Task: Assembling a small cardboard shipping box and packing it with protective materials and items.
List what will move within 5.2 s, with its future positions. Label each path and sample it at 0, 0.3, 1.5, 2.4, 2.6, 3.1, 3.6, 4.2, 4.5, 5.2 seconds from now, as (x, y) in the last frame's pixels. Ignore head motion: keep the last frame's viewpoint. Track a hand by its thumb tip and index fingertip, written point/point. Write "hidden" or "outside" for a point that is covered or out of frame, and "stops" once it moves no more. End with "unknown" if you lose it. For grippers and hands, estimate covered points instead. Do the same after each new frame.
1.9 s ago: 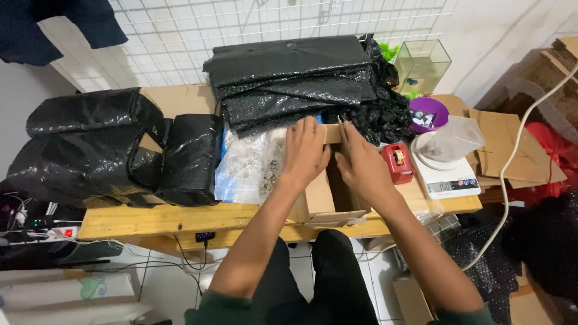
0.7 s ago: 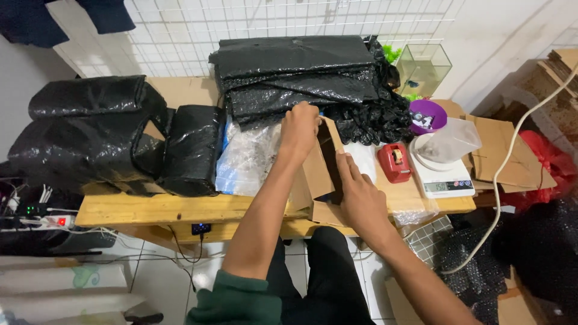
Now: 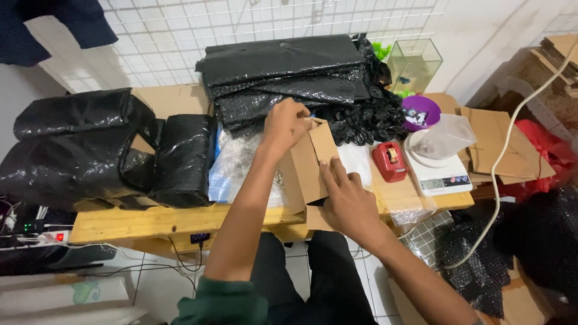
left hand: (309, 124)/(308, 117) (302, 121)/(298, 101) (305, 130)/(312, 119) (311, 139)/(315, 131) (310, 139)/(314, 130) (313, 147)/(320, 140) (309, 202)/(311, 203) (320, 212)/(312, 214) (314, 204)/(310, 205) (313, 192)/(304, 199)
right hand: (335, 202)/(322, 165) (321, 203)/(323, 165) (312, 205)/(324, 161) (333, 214)/(319, 180) (332, 212)/(316, 185) (333, 206)/(328, 192) (334, 201)/(327, 192) (334, 201)/(319, 186) (336, 193)/(321, 181) (334, 185)/(323, 171)

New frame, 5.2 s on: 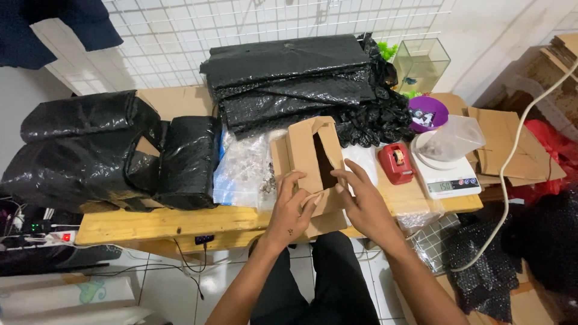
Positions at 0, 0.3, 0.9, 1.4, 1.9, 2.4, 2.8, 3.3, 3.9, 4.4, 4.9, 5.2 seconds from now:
small brown cardboard box: (312, 170) (312, 171) (317, 171) (321, 169) (322, 126) (311, 172) (309, 177) stops
left hand: (319, 195)/(310, 202) (318, 186)/(305, 167) (334, 197)/(319, 169) (336, 202)/(315, 169) (314, 202)/(284, 152) (275, 179)/(269, 165) (290, 185)/(290, 180) (267, 180)/(275, 176) (283, 185)/(278, 180) (285, 185)/(280, 176) (290, 189)/(282, 169) (327, 220)/(312, 184)
right hand: (341, 188)/(330, 174) (341, 198)/(322, 179) (325, 133)/(334, 113) (331, 126)/(336, 113) (353, 166)/(368, 130) (354, 183)/(345, 182) (327, 182)/(334, 167) (350, 185)/(341, 176) (340, 184)/(339, 171) (329, 176)/(331, 165) (330, 174)/(330, 166) (301, 170)/(313, 133)

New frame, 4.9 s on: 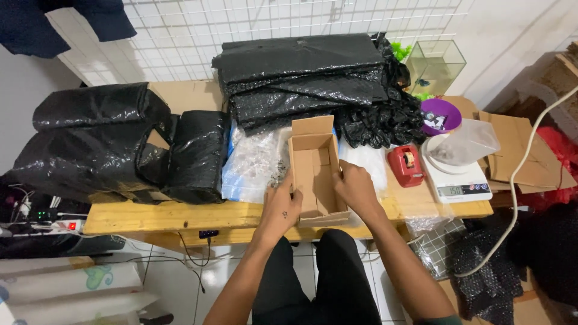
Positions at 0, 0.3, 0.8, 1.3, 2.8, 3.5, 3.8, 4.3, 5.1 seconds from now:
left hand: (299, 188)/(291, 167) (337, 220)/(321, 183) (334, 234)/(323, 211) (298, 163)/(293, 173) (296, 173)/(295, 174) (305, 170)/(288, 155) (327, 210)/(322, 190) (332, 230)/(320, 226) (352, 204)/(353, 197)
right hand: (338, 174)/(339, 166) (311, 169)/(324, 132) (330, 141)/(327, 139) (324, 142)/(327, 139) (322, 146)/(329, 141) (326, 142)/(345, 135) (333, 151)/(353, 133) (336, 157)/(341, 145) (410, 136)/(418, 127)

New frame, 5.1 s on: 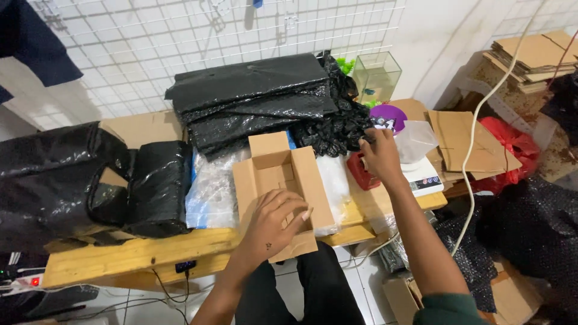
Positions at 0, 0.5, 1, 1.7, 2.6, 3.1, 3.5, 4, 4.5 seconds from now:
small brown cardboard box: (281, 194) (282, 189) (281, 189) (281, 192) (271, 200) stops
thin black plastic bag: hidden hidden hidden (347, 122) (323, 187) (306, 194) (316, 185) (315, 189) (303, 170)
left hand: (307, 213)/(308, 207) (313, 217)/(314, 219) (311, 215)/(312, 214) (307, 216)/(309, 215) (283, 175)/(292, 164) (256, 174)/(263, 186) (242, 188)/(242, 172) (286, 178)/(291, 169) (263, 158)/(267, 155)
right hand: (361, 141)/(366, 132) (345, 120)/(338, 115) (365, 101)/(354, 97) (352, 110)/(348, 109) (304, 157)/(293, 145) (315, 190)/(307, 181) (338, 141)/(330, 137) (316, 155)/(308, 147) (356, 153)/(350, 117)

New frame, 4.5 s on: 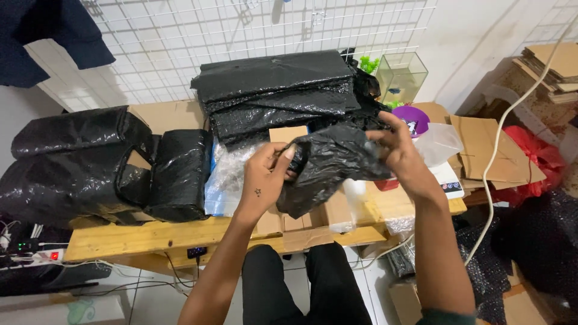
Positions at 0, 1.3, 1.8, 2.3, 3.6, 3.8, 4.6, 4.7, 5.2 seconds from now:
thin black plastic bag: (327, 165) (310, 149) (315, 153) (315, 151) (331, 178) (340, 178) (332, 179) (332, 180) (326, 194)
left hand: (289, 150)/(293, 147) (273, 155)/(261, 137) (256, 161)/(252, 163) (253, 167)/(261, 163) (308, 145)/(305, 144) (295, 153)/(292, 159) (275, 172)/(275, 161) (275, 170)/(273, 164) (277, 163)/(269, 175)
right hand: (382, 151)/(378, 115) (336, 173)/(348, 142) (365, 163)/(370, 145) (367, 168)/(369, 157) (362, 149)/(353, 135) (374, 149)/(369, 128) (379, 144)/(385, 124) (375, 144)/(381, 123) (377, 147)/(384, 148)

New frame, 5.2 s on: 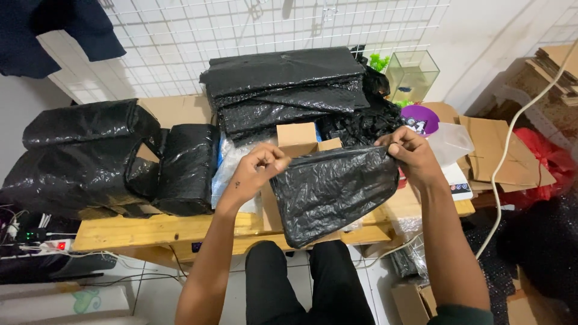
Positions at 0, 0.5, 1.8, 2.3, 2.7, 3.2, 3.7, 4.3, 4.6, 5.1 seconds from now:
thin black plastic bag: (334, 191) (331, 189) (346, 176) (346, 179) (336, 185) (348, 177) stops
left hand: (286, 160)/(277, 171) (282, 149)/(272, 168) (294, 147)/(291, 141) (307, 188)/(315, 160) (315, 215)/(319, 164) (353, 167)/(352, 137) (441, 135)/(434, 123) (446, 138)/(436, 128) (440, 136)/(436, 130) (439, 134)/(434, 132)
right hand: (387, 146)/(394, 146) (404, 118)/(392, 130) (311, 196)/(311, 166) (315, 186)/(310, 164) (318, 181)/(319, 159) (402, 132)/(411, 117) (458, 137)/(470, 122) (466, 148)/(464, 143) stops

